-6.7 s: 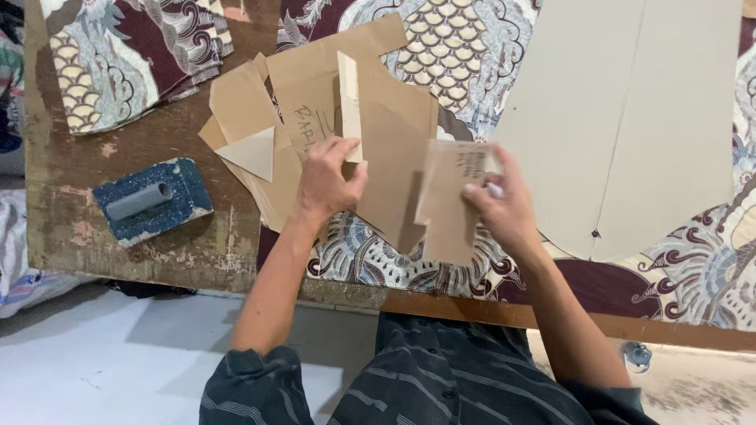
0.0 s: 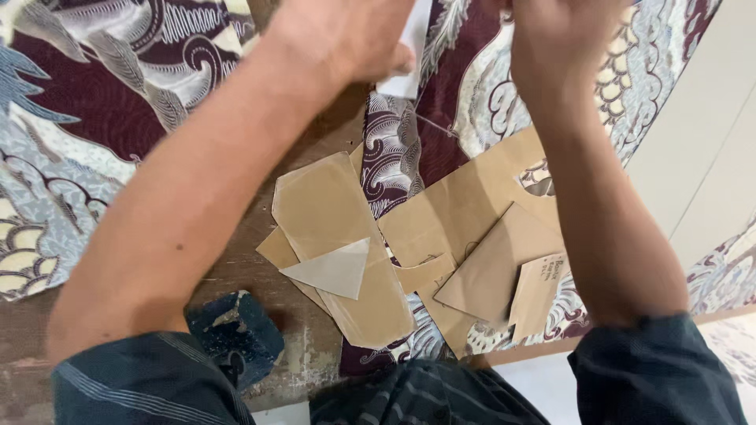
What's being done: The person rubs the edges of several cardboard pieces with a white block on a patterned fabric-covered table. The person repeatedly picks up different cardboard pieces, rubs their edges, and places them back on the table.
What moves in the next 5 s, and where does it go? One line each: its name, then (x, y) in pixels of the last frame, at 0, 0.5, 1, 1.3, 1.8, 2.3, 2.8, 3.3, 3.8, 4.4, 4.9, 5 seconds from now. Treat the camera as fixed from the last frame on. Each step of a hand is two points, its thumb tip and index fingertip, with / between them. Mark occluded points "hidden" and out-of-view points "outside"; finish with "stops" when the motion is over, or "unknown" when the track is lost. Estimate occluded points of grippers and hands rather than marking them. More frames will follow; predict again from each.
brown cardboard template with handwriting: (537, 295) (537, 295) (537, 295) (537, 295) (532, 297) (602, 373) (689, 378) (735, 378) outside outside outside outside
white cardboard strip: hidden (400, 59) (402, 42) (403, 46) outside (518, 282) (606, 305) (667, 325) (697, 252) (709, 228) stops
white tailor's chalk block: hidden hidden hidden hidden (514, 318) (562, 355) (614, 383) (670, 398) (748, 389) hidden hidden hidden

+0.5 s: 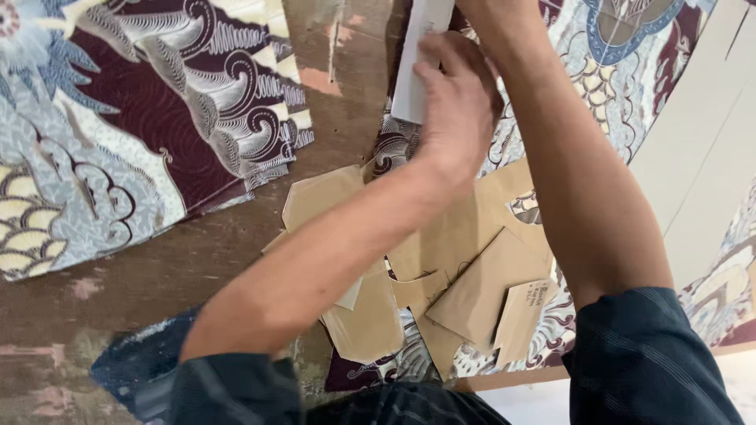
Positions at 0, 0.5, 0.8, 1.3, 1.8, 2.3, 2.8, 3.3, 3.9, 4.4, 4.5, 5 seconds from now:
brown cardboard template with handwriting: (521, 319) (521, 319) (521, 319) (525, 298) (584, 372) (659, 379) (698, 381) outside outside outside outside outside
white cardboard strip: (418, 57) (420, 40) (421, 44) outside (513, 285) (592, 311) (645, 333) (676, 265) (691, 242) stops
white tailor's chalk block: hidden hidden hidden (506, 320) (549, 357) (594, 385) (643, 401) (712, 395) hidden hidden hidden outside
left hand: (458, 91)/(449, 42) (481, 95)/(472, 37) (486, 110)/(474, 52) (358, 25)/outside (494, 290)/(495, 290) (588, 326)/(580, 323) (645, 346)/(640, 334) (687, 287)/(684, 277) (713, 300)/(726, 290) (728, 290)/(742, 284) (736, 287)/(750, 280) outside

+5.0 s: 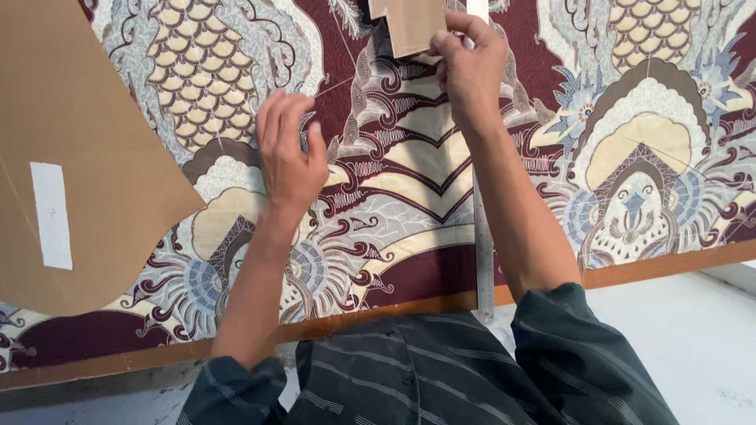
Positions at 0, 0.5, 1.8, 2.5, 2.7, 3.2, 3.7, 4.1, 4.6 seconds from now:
brown cardboard template with handwriting: (411, 19) outside (395, 4) (388, 1) outside outside (395, 0) outside (391, 6)
white tailor's chalk block: (468, 42) (454, 49) (443, 50) (434, 54) (430, 53) (433, 51) (438, 46) (433, 51) (435, 58)
left hand: (312, 127)/(310, 102) (374, 14)/outside (361, 21)/outside (356, 26)/outside (357, 26)/outside (360, 23)/outside (351, 10)/outside (352, 18)/outside (361, 25)/outside
right hand: (441, 35)/(439, 22) (430, 42)/(438, 21) (420, 43)/(428, 17) (412, 44)/(422, 16) (410, 44)/(420, 16) (414, 42)/(423, 14) (418, 35)/(426, 8) (415, 41)/(423, 11) (418, 48)/(425, 19)

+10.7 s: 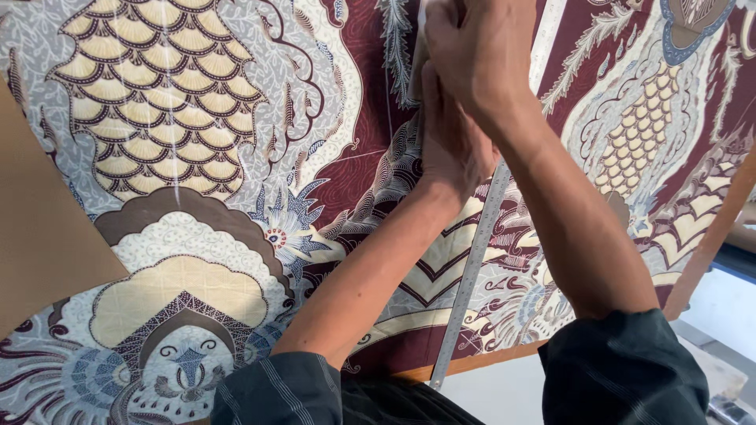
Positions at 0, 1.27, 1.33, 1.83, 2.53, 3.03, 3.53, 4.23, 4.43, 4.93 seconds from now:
brown cardboard template with handwriting: (422, 53) (460, 53) (462, 53) (464, 58) (460, 139) (516, 304) (635, 375) outside outside outside
white tailor's chalk block: hidden hidden hidden (432, 92) (518, 249) (528, 351) (649, 393) outside outside outside
left hand: (502, 130)/(490, 73) (420, 69)/(429, 59) (420, 70)/(426, 61) (434, 56)/(432, 53) (450, 207)/(455, 166) (528, 336)/(512, 295) (626, 394)/(628, 364) (681, 350)/(693, 337) (692, 338)/(703, 325) outside

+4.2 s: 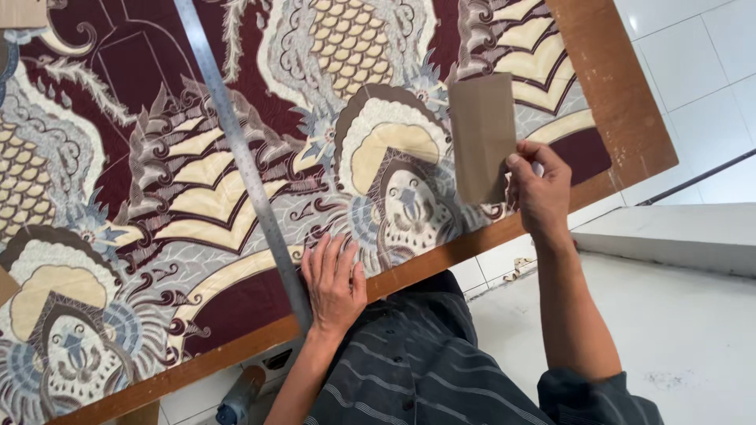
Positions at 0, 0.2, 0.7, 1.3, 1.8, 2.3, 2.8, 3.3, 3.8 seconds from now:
brown cardboard template with handwriting: (483, 138) (507, 37) outside outside outside outside outside outside outside
white tailor's chalk block: (535, 170) (562, 68) outside outside outside outside outside outside outside
left hand: (358, 262)/(352, 243) (363, 243)/(358, 224) (390, 153)/(381, 131) outside (419, 8)/outside (413, 11)/outside outside outside outside
right hand: (512, 153)/(508, 144) (534, 61)/(531, 51) outside outside outside outside outside outside outside

